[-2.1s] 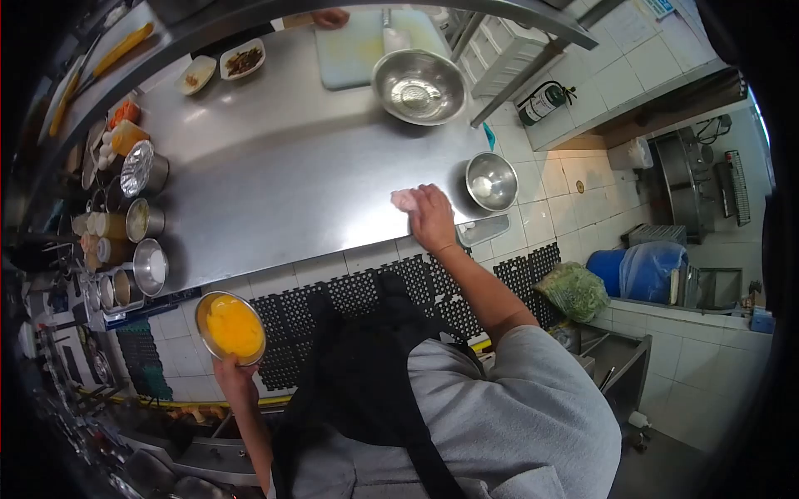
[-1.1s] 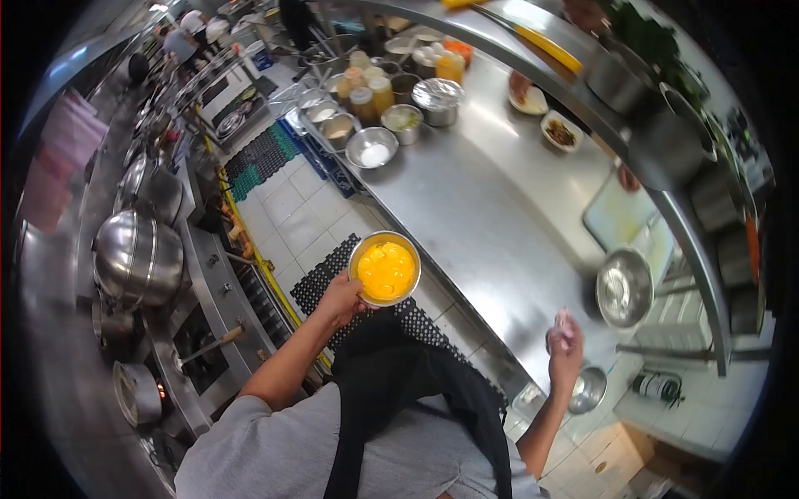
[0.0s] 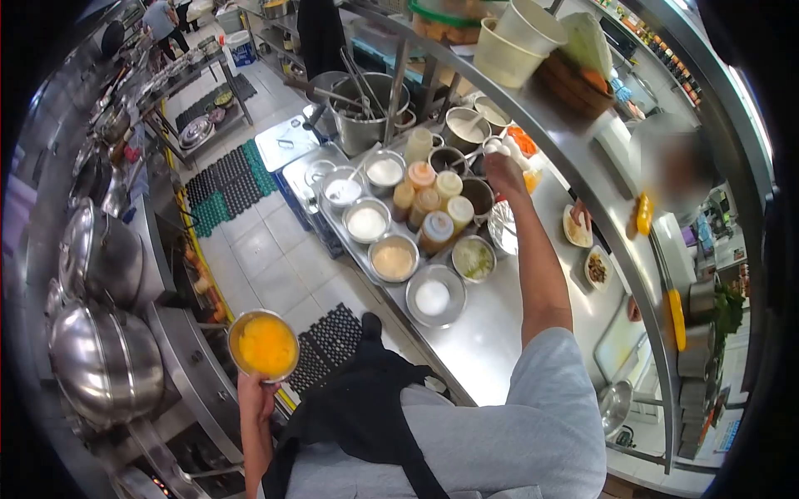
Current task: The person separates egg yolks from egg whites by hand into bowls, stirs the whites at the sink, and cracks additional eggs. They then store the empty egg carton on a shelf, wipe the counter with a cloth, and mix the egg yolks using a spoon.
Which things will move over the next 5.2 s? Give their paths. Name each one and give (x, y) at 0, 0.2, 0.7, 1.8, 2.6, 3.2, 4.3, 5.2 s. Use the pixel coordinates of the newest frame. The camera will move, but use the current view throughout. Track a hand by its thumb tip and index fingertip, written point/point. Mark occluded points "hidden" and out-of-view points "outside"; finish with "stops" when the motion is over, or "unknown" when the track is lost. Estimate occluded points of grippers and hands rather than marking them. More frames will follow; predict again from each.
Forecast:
small steel bowl of egg yolks: (263, 346) (256, 324) (246, 280) (164, 243) (174, 230) (170, 225) (195, 130) (215, 65)
metal spoon: hidden (462, 160) hidden (161, 228) (185, 220) (181, 214) (206, 125) (220, 63)
left hand: (264, 373)/(258, 354) (255, 351)/(249, 331) (242, 304)/(241, 287) (163, 265)/(162, 247) (174, 252)/(171, 234) (170, 247)/(170, 231) (190, 142)/(191, 139) (208, 72)/(212, 70)
right hand: (487, 161)/(487, 165) (476, 173)/(477, 176) (510, 166)/(514, 168) (177, 233)/(184, 235) (196, 220)/(201, 220) (189, 217)/(195, 223) (212, 121)/(214, 129) (222, 59)/(222, 65)

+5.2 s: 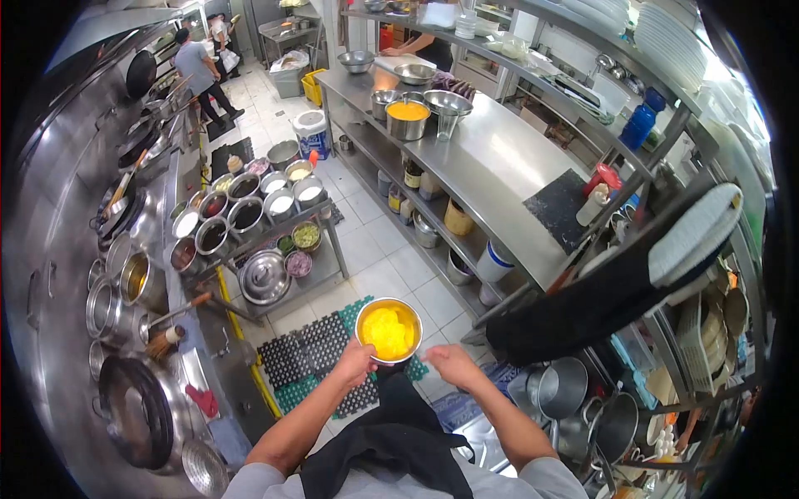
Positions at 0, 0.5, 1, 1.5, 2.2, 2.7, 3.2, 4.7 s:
small steel bowl of egg yolks: (388, 331) (418, 213) (462, 154) (480, 129) (474, 120) (473, 117) (474, 117) hidden
metal spoon: (418, 356) (439, 231) (478, 168) (490, 136) (484, 109) (476, 115) (484, 114) (508, 496)
left hand: (377, 351)/(375, 330) (407, 228)/(404, 214) (453, 160)/(452, 156) (476, 134)/(475, 132) (474, 123)/(468, 127) (467, 118)/(464, 122) (468, 124)/(472, 133) (537, 491)/outside
right hand: (427, 355)/(423, 359) (457, 229)/(453, 235) (486, 168)/(484, 175) (493, 139)/(491, 143) (494, 111)/(494, 114) (485, 117)/(484, 120) (491, 121)/(489, 124) outside

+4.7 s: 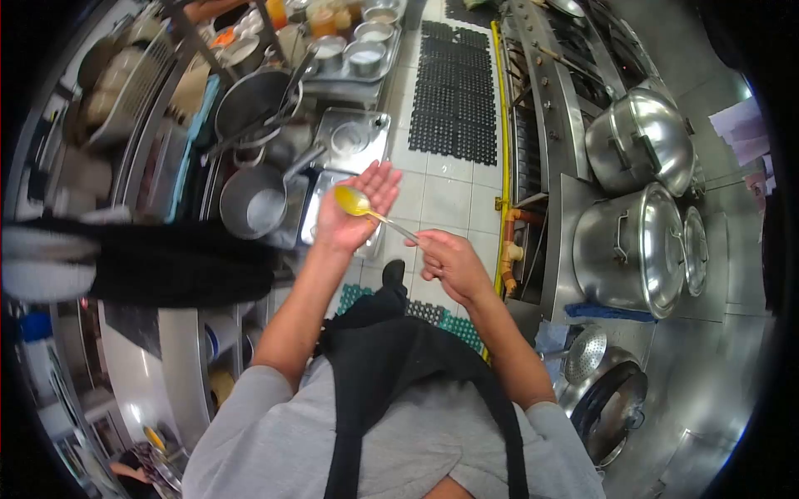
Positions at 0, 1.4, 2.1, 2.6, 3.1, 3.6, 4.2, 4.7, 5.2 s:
metal spoon: (378, 216) outside outside outside outside outside outside outside outside
left hand: (352, 179)/(375, 161) outside outside outside outside outside outside outside outside
right hand: (424, 240)/(408, 245) outside outside outside outside outside outside outside outside

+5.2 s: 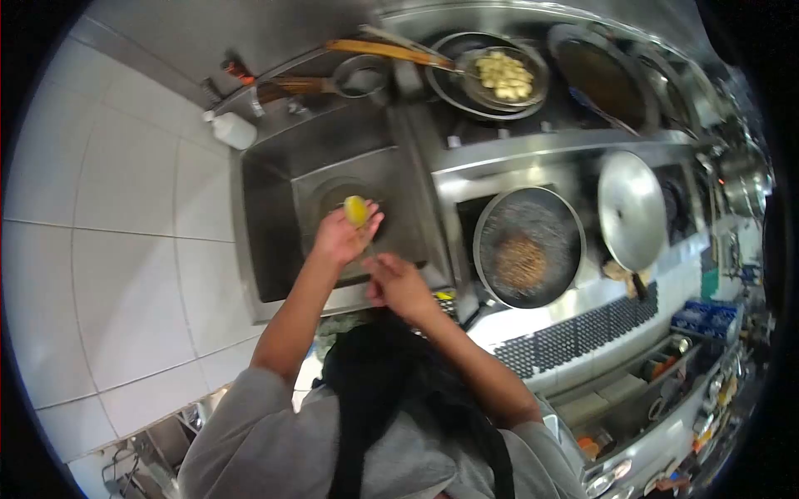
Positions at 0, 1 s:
metal spoon: (366, 237) (324, 162)
metal faucet handle: (258, 107) (274, 116)
left hand: (347, 206)/(368, 202) (275, 109)/(273, 108)
right hand: (371, 267)/(366, 267) (325, 183)/(328, 180)

